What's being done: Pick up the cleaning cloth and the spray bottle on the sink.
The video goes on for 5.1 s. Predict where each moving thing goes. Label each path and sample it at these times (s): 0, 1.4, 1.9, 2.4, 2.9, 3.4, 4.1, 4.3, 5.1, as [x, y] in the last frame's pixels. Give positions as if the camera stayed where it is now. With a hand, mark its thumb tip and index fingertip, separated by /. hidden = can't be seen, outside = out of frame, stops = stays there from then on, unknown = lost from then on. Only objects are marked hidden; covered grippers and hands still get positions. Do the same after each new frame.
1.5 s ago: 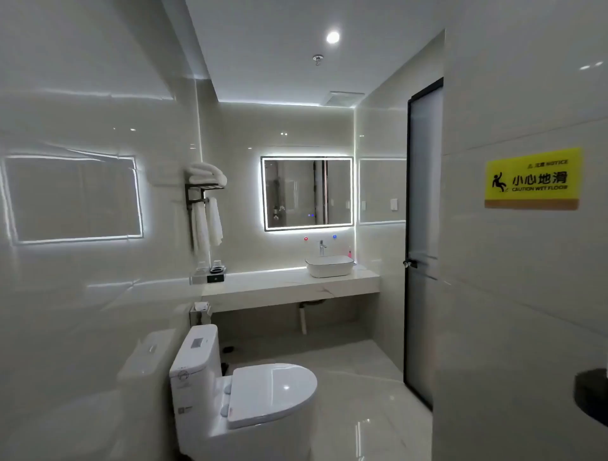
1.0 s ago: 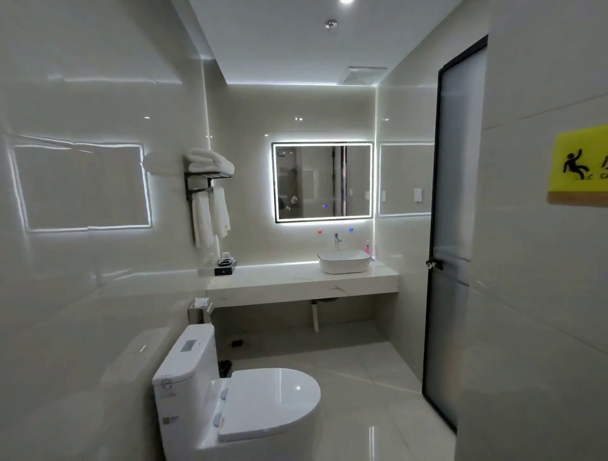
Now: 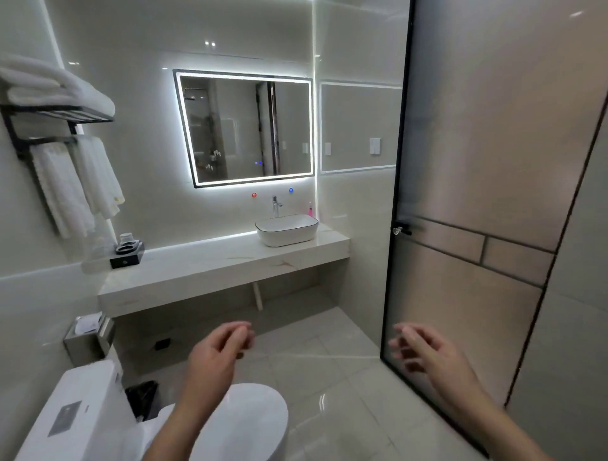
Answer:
blue and white striped cloth: hidden hidden hidden [312, 222] [312, 222] [312, 222] [312, 222] [309, 222] [302, 210]

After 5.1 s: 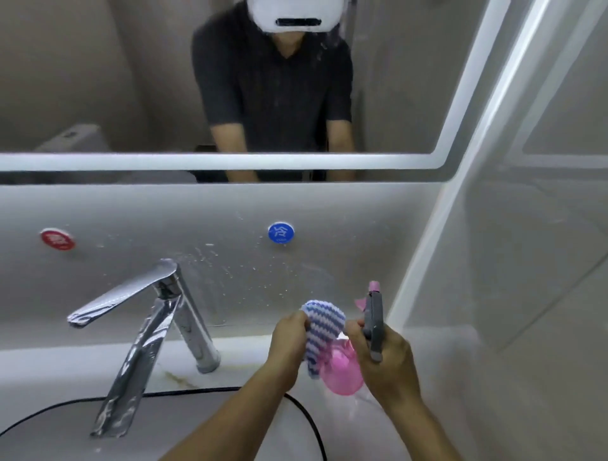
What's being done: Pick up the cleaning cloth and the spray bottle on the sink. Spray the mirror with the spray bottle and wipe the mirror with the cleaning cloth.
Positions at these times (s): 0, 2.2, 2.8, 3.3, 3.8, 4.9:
pink spray bottle: [353, 350] hidden hidden outside hidden outside
blue and white striped cloth: [321, 331] hidden hidden outside outside outside

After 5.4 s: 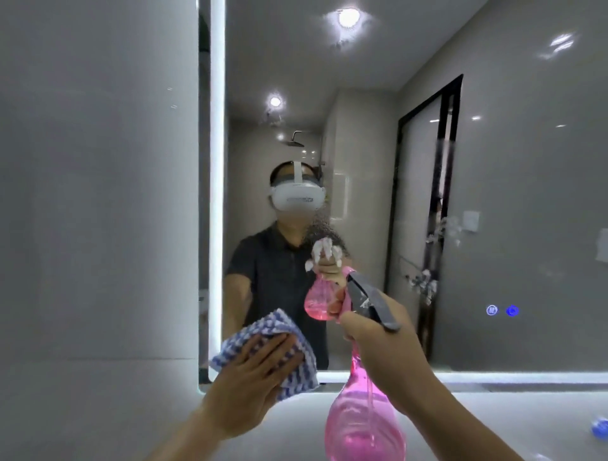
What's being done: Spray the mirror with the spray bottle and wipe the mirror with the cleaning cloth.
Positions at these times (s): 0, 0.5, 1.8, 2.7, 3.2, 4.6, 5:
pink spray bottle: [363, 388] [385, 380] [412, 374] [422, 382] [425, 385] hidden hidden
blue and white striped cloth: [267, 354] [262, 290] [261, 246] [303, 332] [271, 184] hidden hidden
left hand: [282, 379]/[293, 355] [289, 312]/[291, 274] [287, 260]/[276, 218] [306, 368]/[338, 334] [301, 191]/[279, 146] unknown
right hand: [340, 318]/[348, 324] [360, 309]/[368, 316] [384, 306]/[389, 308] [386, 308]/[402, 311] [392, 304]/[386, 309] unknown

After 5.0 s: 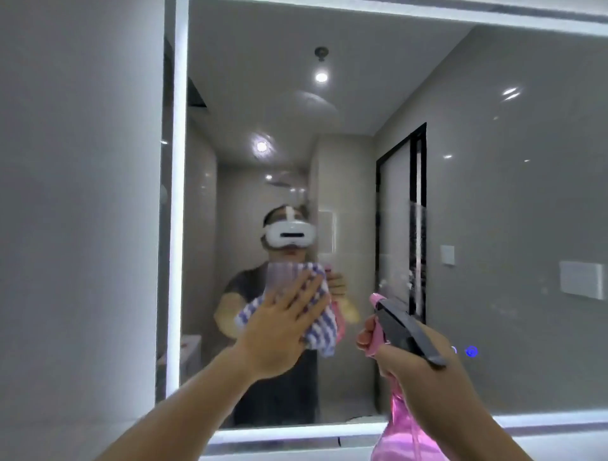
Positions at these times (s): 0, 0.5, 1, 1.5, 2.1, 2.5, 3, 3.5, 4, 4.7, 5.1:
pink spray bottle: hidden [433, 460] [485, 431] outside outside [528, 442] [580, 422] [574, 413] [566, 415] [566, 422] [539, 420]
blue and white striped cloth: hidden [237, 260] [307, 305] [303, 311] [311, 344] [368, 345] [367, 252] [379, 252] [386, 313] [363, 358] [377, 347]

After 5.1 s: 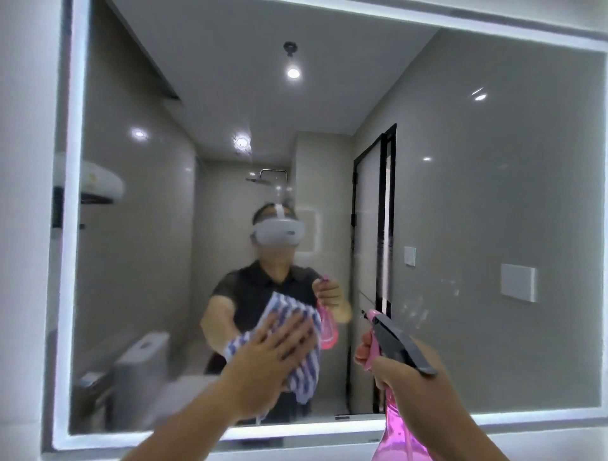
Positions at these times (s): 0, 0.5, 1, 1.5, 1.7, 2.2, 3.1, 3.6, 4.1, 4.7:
pink spray bottle: [398, 423] [412, 407] [429, 388] [446, 417] [449, 442] [410, 453] [377, 309] [416, 347] [497, 384] [501, 412]
blue and white striped cloth: [280, 348] [216, 192] [231, 197] [283, 319] [273, 265] [261, 310] [217, 179] [305, 228] [244, 140] [256, 204]
left hand: [297, 373]/[313, 335] [239, 198]/[217, 153] [246, 194]/[235, 154] [279, 333]/[312, 311] [289, 272]/[288, 230] [269, 318]/[288, 283] [233, 174]/[221, 129] [325, 233]/[333, 189] [268, 134]/[247, 96] [279, 202]/[262, 168]

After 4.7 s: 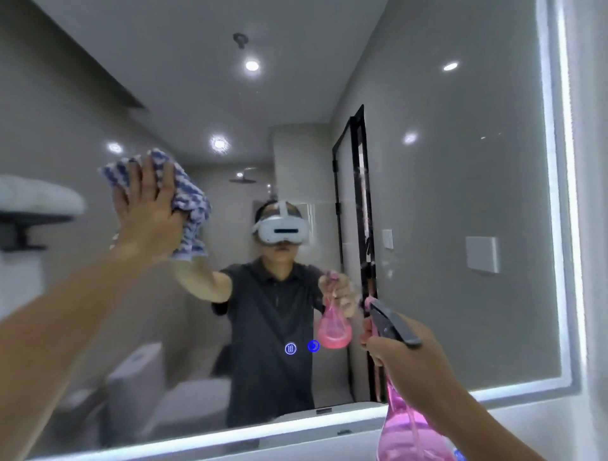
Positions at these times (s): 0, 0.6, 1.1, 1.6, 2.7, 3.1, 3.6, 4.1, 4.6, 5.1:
pink spray bottle: [404, 404] [426, 433] [396, 450] outside [492, 416] [481, 414] [521, 382] [529, 395] [540, 423] [603, 430]
blue and white striped cloth: [158, 203] [228, 228] [163, 255] [188, 279] [360, 343] [364, 300] [301, 214] [384, 295] [397, 358] [380, 209]
left hand: [183, 198]/[161, 164] [255, 223]/[238, 181] [194, 252]/[176, 208] [213, 279]/[217, 236] [371, 361]/[391, 318] [384, 315]/[395, 273] [326, 212]/[317, 170] [392, 307]/[426, 285] [394, 396]/[429, 364] [403, 211]/[398, 171]
right hand: [366, 342]/[378, 349] [389, 369]/[391, 377] [357, 376]/[361, 374] [361, 384]/[359, 375] [446, 365]/[449, 366] [429, 358]/[431, 364] [461, 306]/[467, 316] [479, 337]/[487, 346] [489, 356]/[511, 370] [539, 361]/[528, 362]

